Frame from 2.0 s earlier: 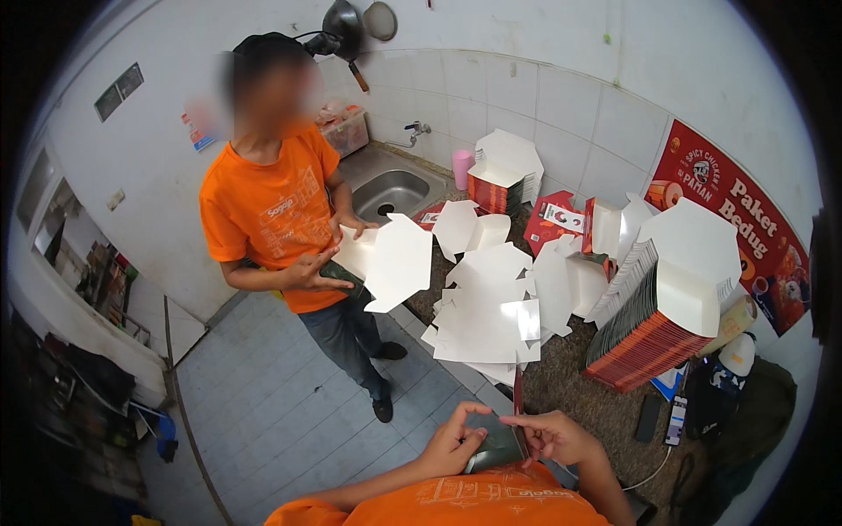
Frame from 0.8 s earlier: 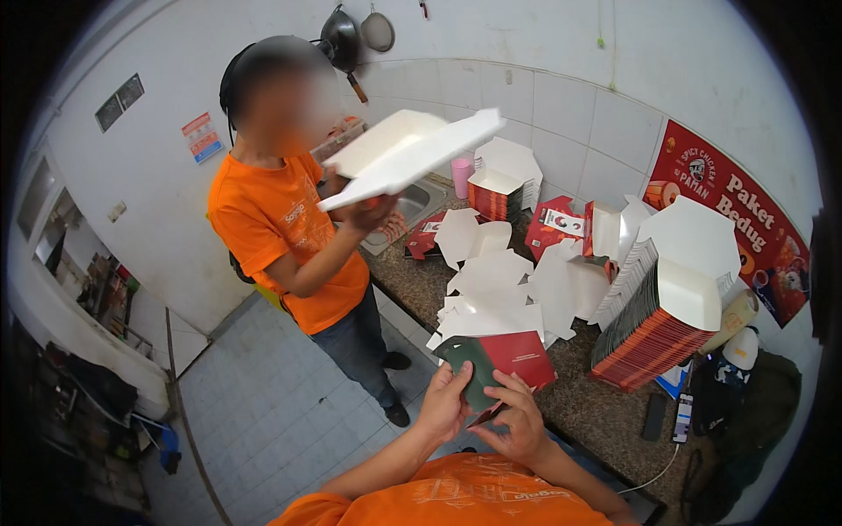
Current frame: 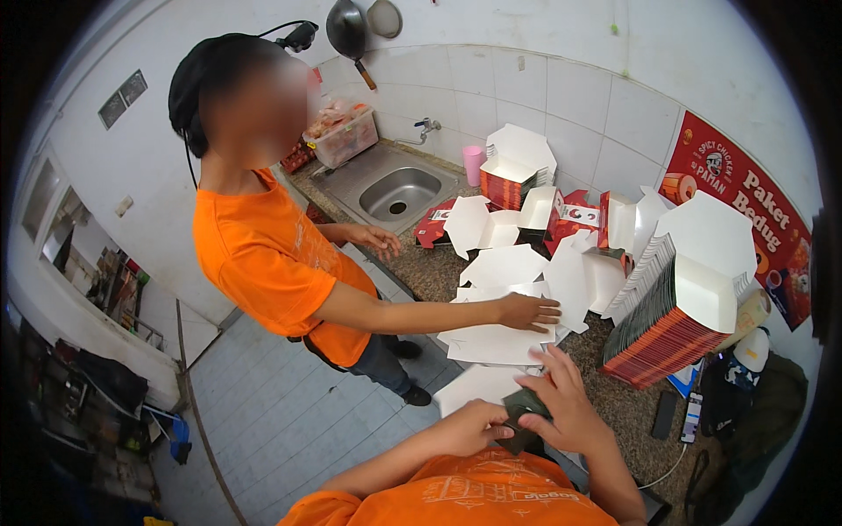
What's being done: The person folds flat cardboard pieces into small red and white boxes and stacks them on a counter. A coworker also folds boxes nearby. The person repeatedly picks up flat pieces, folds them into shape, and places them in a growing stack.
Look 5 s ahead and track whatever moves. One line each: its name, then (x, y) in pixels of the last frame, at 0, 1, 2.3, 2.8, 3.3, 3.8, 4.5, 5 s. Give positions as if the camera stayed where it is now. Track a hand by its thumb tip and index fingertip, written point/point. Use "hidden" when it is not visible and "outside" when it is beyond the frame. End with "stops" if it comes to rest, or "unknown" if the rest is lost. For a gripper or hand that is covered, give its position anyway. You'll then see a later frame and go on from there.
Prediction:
red, green and white cardboard box: (507, 405) (663, 404) (716, 267) (714, 266) (713, 277) (717, 265) (777, 275) (719, 259)
left hand: (514, 426)/(514, 420) (618, 468)/(648, 434) (665, 316)/(666, 288) (666, 316)/(676, 290) (665, 318)/(670, 299) (667, 309)/(663, 272) (671, 298)/(676, 269) (662, 292)/(664, 265)
right hand: (525, 412)/(537, 381) (633, 401)/(629, 390) (727, 296)/(730, 286) (715, 292)/(728, 287) (713, 290)/(729, 285) (731, 293)/(738, 280) (749, 268)/(748, 270) (722, 289)/(732, 278)

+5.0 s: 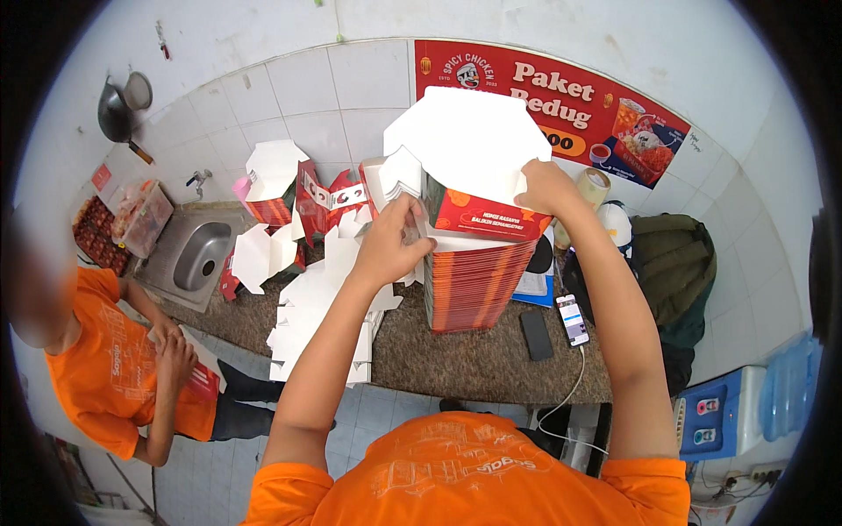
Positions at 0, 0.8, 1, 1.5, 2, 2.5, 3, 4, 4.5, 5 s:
red, green and white cardboard box: (480, 174) (472, 190) (474, 196) (455, 193) stops
red, green and white cardboard box: (311, 316) (311, 316) (311, 316) (311, 316) (311, 316) (318, 326) (301, 333) (237, 390) (247, 408) (295, 434)
left hand: (426, 242)/(416, 214) (419, 246)/(429, 237) (424, 242)/(427, 231) (367, 319)/(336, 310) (374, 348)/(346, 332) (309, 317)/(313, 325) (323, 339)/(329, 341) (302, 384)/(312, 374) (317, 400)/(320, 390) (332, 440)/(331, 422)
right hand: (519, 195)/(529, 178) (523, 185)/(519, 181) (520, 195)/(521, 190) (501, 196)/(523, 193) (507, 206)/(527, 192) (384, 400)/(387, 388) (345, 346)/(347, 339) (330, 428)/(315, 395) (329, 412)/(311, 382) (356, 442)/(338, 417)

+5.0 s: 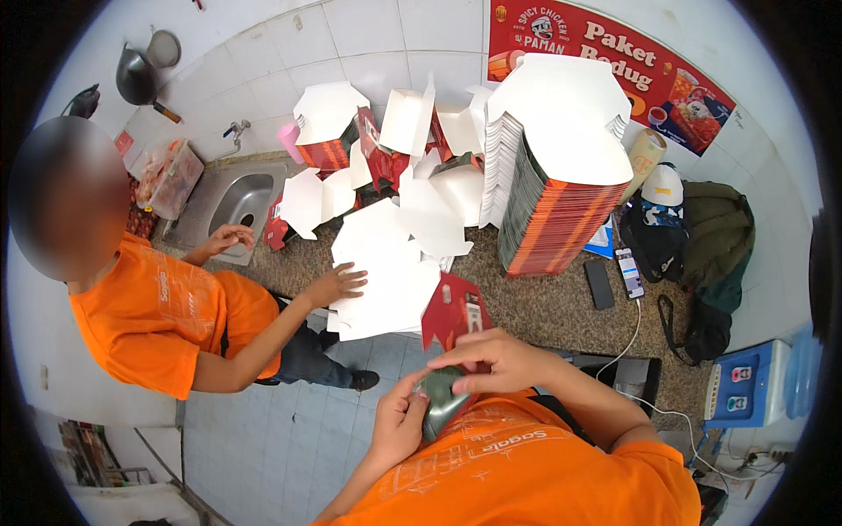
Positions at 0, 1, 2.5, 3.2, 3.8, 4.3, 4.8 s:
red, green and white cardboard box: (447, 368) (407, 314) (439, 357) (616, 116) (562, 124) stops
left hand: (420, 387)/(417, 367) (390, 339)/(393, 319) (455, 364)/(432, 312) (623, 279)/(584, 145) (542, 198)/(521, 162) (537, 204)/(533, 157) (409, 294)/(382, 275)
right hand: (457, 385)/(436, 359) (452, 365)/(465, 350) (460, 369)/(465, 363) (610, 120)/(614, 106) (599, 147)/(603, 127) (593, 141)/(598, 135) (584, 125)/(606, 135)

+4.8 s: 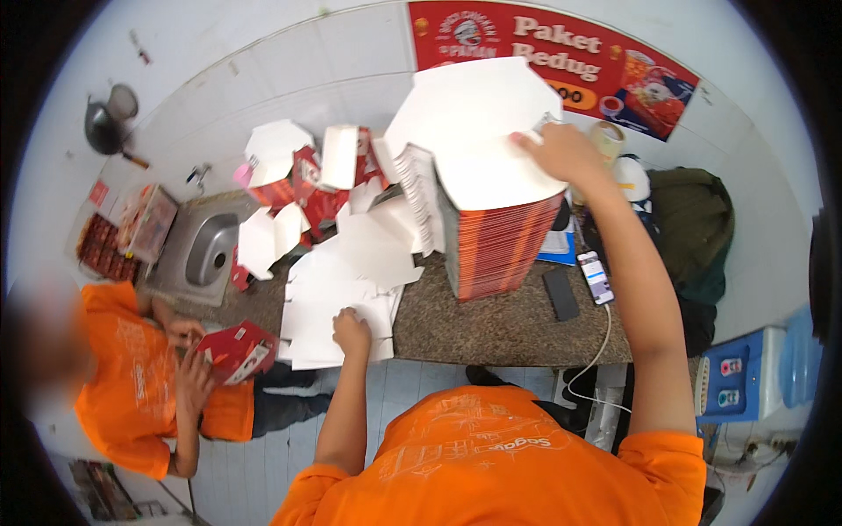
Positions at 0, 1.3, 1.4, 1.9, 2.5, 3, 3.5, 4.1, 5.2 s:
red, green and white cardboard box with torn lid: (329, 302) (329, 302) (329, 302) (329, 302) (329, 302) (329, 302) (323, 304) (325, 301) (313, 309)
left hand: (370, 323)/(344, 307) (385, 324)/(371, 324) (375, 324)/(369, 324) (374, 331)/(367, 322) (366, 337)/(362, 328) (300, 308)/(302, 323) (365, 321)/(356, 317) (329, 307)/(319, 308) (289, 310)/(287, 311)
right hand: (513, 137)/(544, 142) (415, 385)/(419, 374) (405, 376)/(409, 370) (365, 321)/(365, 319) (359, 324)/(360, 321) (372, 325)/(377, 322) (372, 323)/(383, 308) (367, 317)/(377, 299) (368, 307)/(373, 287)

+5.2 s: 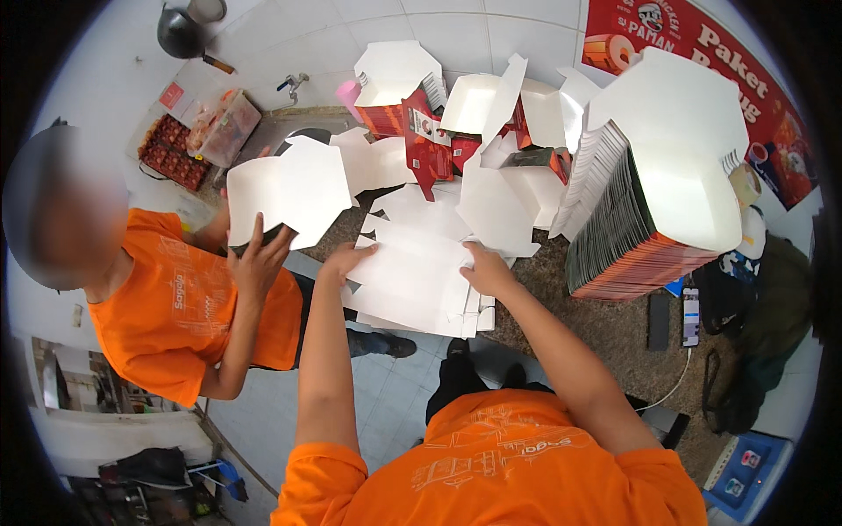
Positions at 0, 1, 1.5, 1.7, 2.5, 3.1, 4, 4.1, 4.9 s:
red, green and white cardboard box with torn lid: (410, 260) (452, 323) (506, 346) (460, 344) (495, 412) (483, 408) (468, 394) (468, 389) (480, 390)
left hand: (375, 249)/(371, 248) (428, 361)/(411, 347) (452, 343)/(452, 322) (462, 355)/(460, 338) (482, 402)/(476, 385) (476, 401)/(474, 392) (424, 369)/(462, 352) (447, 370)/(462, 358) (468, 385)/(461, 361)
right hand: (466, 268)/(475, 247) (490, 346)/(479, 342) (479, 431)/(494, 412) (485, 411)/(501, 395) (507, 394)/(508, 373) (500, 391)/(498, 358) (523, 403)/(506, 389) (511, 400)/(506, 370) (491, 409)/(479, 379)

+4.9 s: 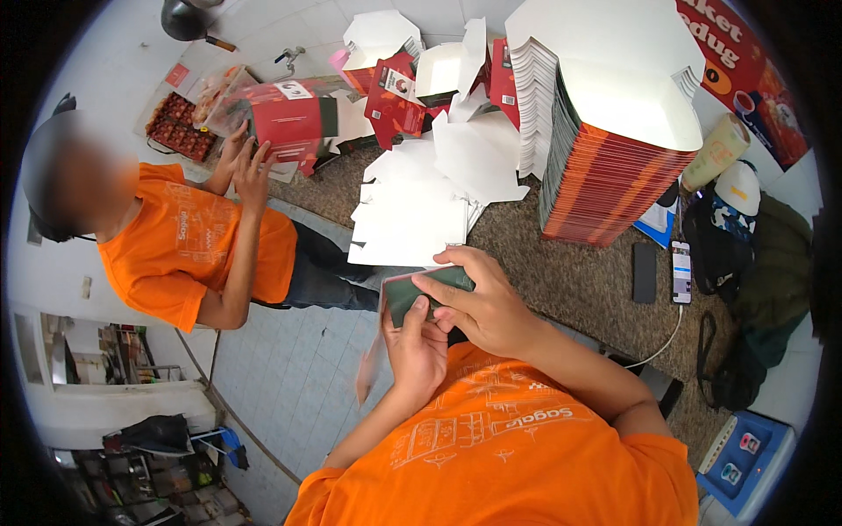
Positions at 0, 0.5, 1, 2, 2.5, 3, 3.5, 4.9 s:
red, green and white cardboard box with torn lid: (421, 296) (460, 320) (469, 337) (465, 344) (450, 323) (445, 344) (450, 354) (573, 160)
left hand: (416, 298)/(412, 276) (420, 325)/(423, 316) (434, 345)/(421, 326) (440, 354)/(419, 322) (377, 331)/(384, 322) (415, 366)/(389, 318) (423, 357)/(395, 318) (493, 312)/(427, 168)
right hand: (435, 320)/(419, 284) (480, 306)/(456, 276) (472, 356)/(457, 326) (481, 366)/(517, 361) (482, 365)/(480, 286) (467, 368)/(466, 329) (461, 359)/(472, 331) (687, 228)/(673, 181)

